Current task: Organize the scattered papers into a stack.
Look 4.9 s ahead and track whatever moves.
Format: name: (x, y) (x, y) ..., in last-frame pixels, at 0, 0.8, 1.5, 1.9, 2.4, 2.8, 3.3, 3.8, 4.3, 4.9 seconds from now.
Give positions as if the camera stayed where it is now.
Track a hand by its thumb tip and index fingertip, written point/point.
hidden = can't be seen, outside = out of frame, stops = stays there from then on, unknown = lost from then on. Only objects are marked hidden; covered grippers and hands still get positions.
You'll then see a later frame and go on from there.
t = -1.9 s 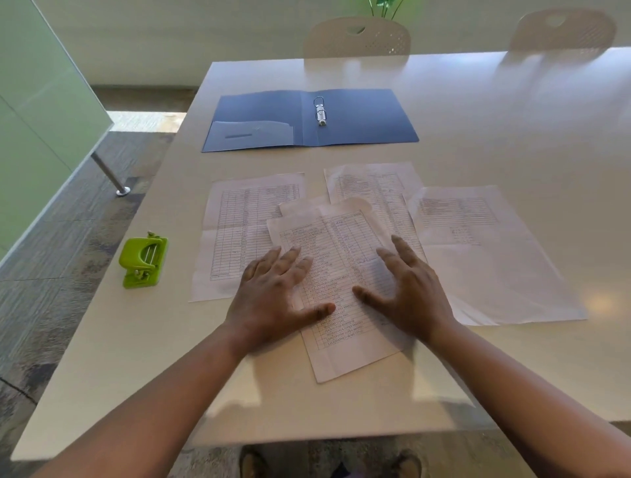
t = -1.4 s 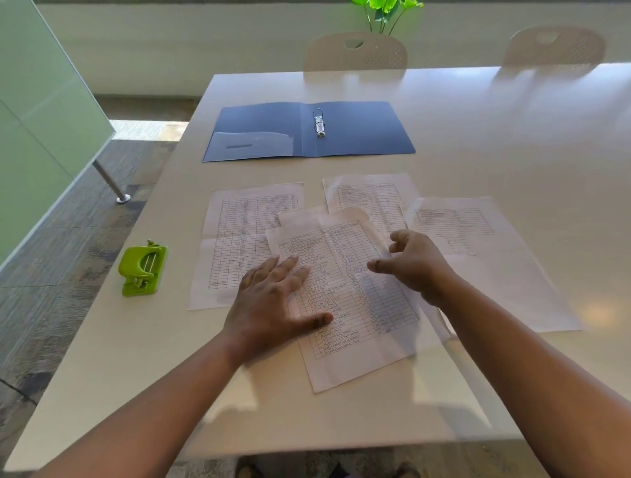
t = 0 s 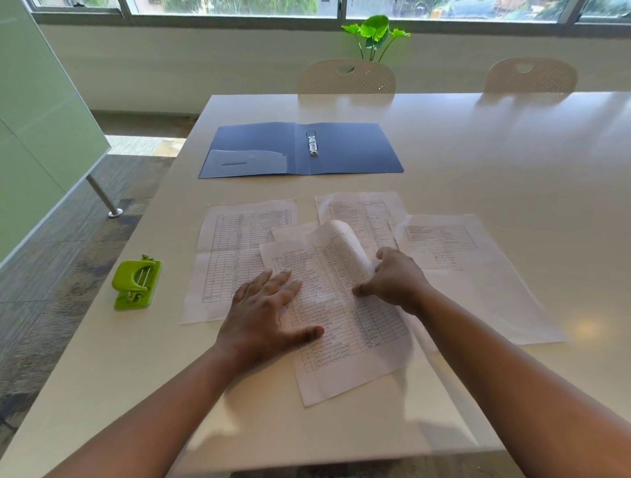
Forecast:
printed sheet with full-page table: (335, 307) (325, 305) (345, 294) (392, 254) (394, 263) (413, 245) (405, 246) (401, 254) (400, 255) (396, 251)
printed sheet with torn edge: (367, 222) (367, 222) (367, 222) (367, 222) (367, 222) (346, 231) (327, 242) (344, 322) (363, 341) (304, 271)
left hand: (323, 329)/(299, 275) (323, 328)/(298, 273) (323, 328)/(298, 270) (300, 300)/(290, 269) (312, 300)/(310, 276) (333, 287)/(337, 285) (273, 251)/(279, 267) (293, 291)/(297, 274) (320, 299)/(329, 272) (265, 257)/(271, 226)
right hand: (352, 294)/(374, 269) (331, 282)/(338, 295) (375, 268)/(371, 272) (432, 249)/(426, 251) (431, 260)/(424, 261) (450, 257)/(440, 254) (446, 255)/(436, 254) (441, 257)/(432, 255) (441, 257)/(432, 256) (438, 251)/(428, 250)

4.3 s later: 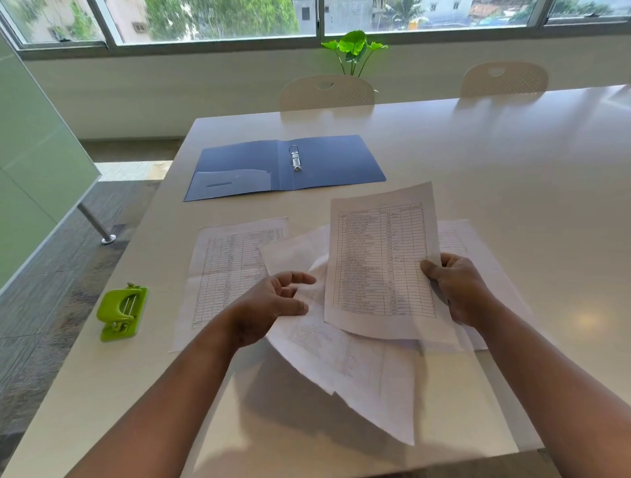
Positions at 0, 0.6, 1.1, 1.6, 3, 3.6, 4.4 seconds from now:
printed sheet with full-page table: (385, 264) (380, 260) (352, 253) (316, 256) (316, 231) (321, 231) (320, 220)
printed sheet with torn edge: (347, 355) (279, 295) (255, 273) (225, 281) hidden hidden hidden
left hand: (306, 314)/(314, 286) (248, 276)/(252, 245) (257, 263)/(249, 239) (266, 263)/(245, 228) (257, 228)/(264, 219) (251, 240)/(269, 242) (257, 249)/(266, 232)
right hand: (424, 263)/(416, 262) (421, 257)/(411, 257) (393, 249)/(381, 246) (364, 247)/(354, 237) (354, 243)/(351, 225) (354, 245)/(349, 231) (358, 236)/(353, 224)

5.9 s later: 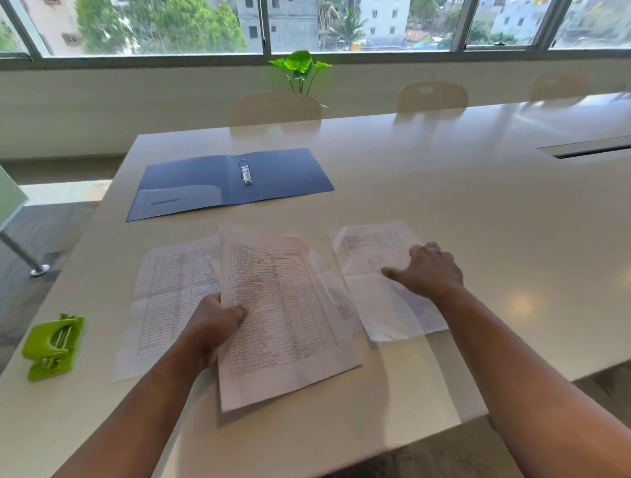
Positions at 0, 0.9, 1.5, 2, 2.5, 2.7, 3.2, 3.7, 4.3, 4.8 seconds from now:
printed sheet with full-page table: (279, 315) (279, 313) (247, 294) hidden hidden hidden hidden hidden hidden hidden
printed sheet with short table: (390, 279) (395, 268) (327, 267) (283, 268) (283, 221) (283, 235) (286, 237) (285, 233) (328, 273) (326, 281)
creased sheet with short table: (333, 291) (333, 291) (333, 291) (333, 291) (333, 291) (333, 291) (333, 291) (333, 291) (333, 291) (261, 315)
left hand: (246, 307)/(250, 298) (245, 310)/(249, 302) (250, 282)/(255, 273) (246, 258)/(249, 251) (237, 238)/(236, 228) (250, 254)/(241, 241) (267, 271)/(256, 254) (265, 268)/(260, 263) (247, 284)/(224, 261) (245, 288)/(217, 258)
right hand: (386, 270)/(416, 259) (432, 259)/(430, 268) (371, 259)/(363, 260) (332, 261)/(326, 252) (328, 239)/(325, 222) (318, 255)/(319, 236) (319, 265)/(315, 248) (325, 252)/(320, 254) (355, 274)/(356, 273) (353, 277)/(352, 277)

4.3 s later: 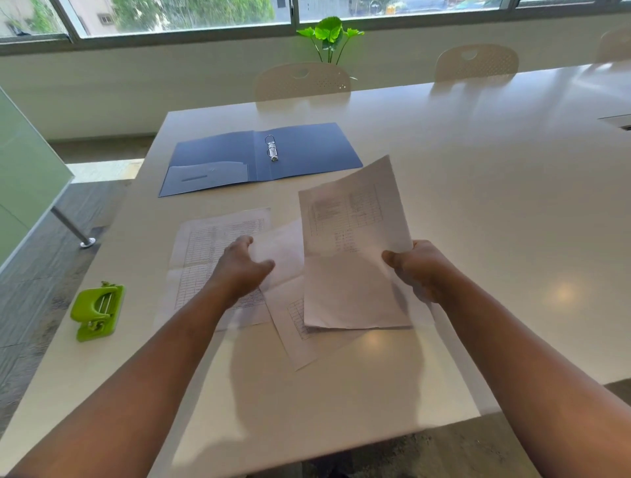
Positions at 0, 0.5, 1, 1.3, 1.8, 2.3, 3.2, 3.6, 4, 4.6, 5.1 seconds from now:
printed sheet with short table: (355, 251) (352, 261) (356, 250) (364, 241) (354, 246) (356, 244) (357, 244) (353, 249) (350, 263) hidden hidden
creased sheet with short table: (291, 291) (286, 292) (283, 279) (274, 238) (266, 257) (260, 243) (260, 245) (232, 210) (283, 223) (337, 240) (340, 211)
left hand: (272, 260)/(250, 237) (271, 264)/(243, 234) (257, 230)/(246, 226) (223, 232)/(210, 233) (262, 254)/(261, 251) (228, 244)/(222, 233) (234, 244)/(224, 236) (229, 208)/(186, 190) (285, 235)/(241, 220) (305, 267)/(277, 247) (285, 205)/(250, 192)
right hand: (382, 255)/(384, 254) (380, 258)/(379, 258) (385, 255)/(388, 252) (389, 251)/(392, 243) (380, 252)/(386, 247) (381, 254)/(386, 247) (380, 256)/(382, 249) (382, 256)/(383, 250) (365, 267)/(362, 259) (375, 224)/(359, 233) (370, 234)/(365, 225)

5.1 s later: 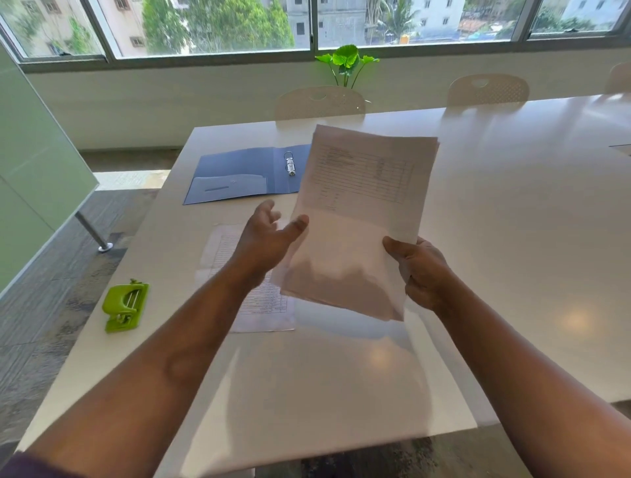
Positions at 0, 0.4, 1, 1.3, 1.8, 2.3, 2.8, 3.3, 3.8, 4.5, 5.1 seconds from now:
creased sheet with short table: (355, 222) (359, 201) (366, 202) (365, 201) (364, 222) (364, 251) (364, 254) (376, 242) (374, 245) (359, 255) (357, 255)
creased sheet with long table: (246, 281) (246, 281) (246, 281) (246, 281) (246, 281) (246, 281) (262, 260) (273, 269) (284, 271) (281, 280) (272, 286)
left hand: (305, 214)/(273, 201) (303, 211)/(306, 204) (311, 214)/(310, 193) (320, 219)/(313, 201) (323, 236)/(327, 226) (265, 261)/(226, 244) (272, 260)/(241, 255) (279, 261)/(259, 257) (286, 264)/(265, 261) (287, 266)/(247, 259) (272, 262)/(257, 253)
right hand: (383, 245)/(379, 236) (388, 232)/(380, 222) (389, 230)/(389, 216) (387, 234)/(387, 220) (391, 235)/(389, 238) (387, 258)/(387, 255) (388, 258)/(389, 252) (393, 252)/(395, 245) (392, 254)/(395, 247) (382, 261)/(382, 254) (383, 263)/(384, 256)

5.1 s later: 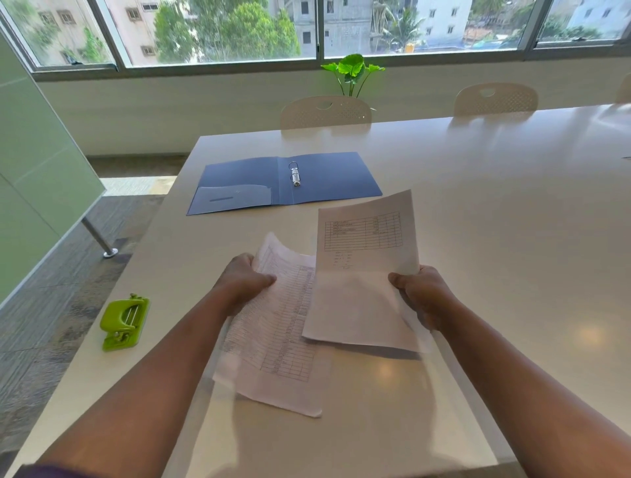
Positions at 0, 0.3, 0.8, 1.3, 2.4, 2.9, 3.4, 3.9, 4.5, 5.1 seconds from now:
creased sheet with long table: (274, 325) (267, 282) (269, 248) (320, 287) (316, 239) (312, 232) (311, 236) (317, 246) (314, 276) (286, 243)
left hand: (275, 278)/(261, 268) (249, 234)/(239, 230) (244, 202)/(244, 193) (282, 243)/(277, 247) (276, 220)/(272, 213) (273, 241)/(271, 226) (280, 252)/(275, 235) (287, 274)/(291, 261) (288, 274)/(292, 263) (274, 260)/(272, 250)
right hand: (390, 280)/(391, 273) (389, 278)/(391, 272) (388, 278)/(388, 272) (365, 276)/(360, 278) (354, 236)/(349, 225) (348, 253)/(343, 239) (346, 265)/(343, 249) (350, 269)/(347, 256) (351, 288)/(345, 274) (337, 280)/(336, 261)

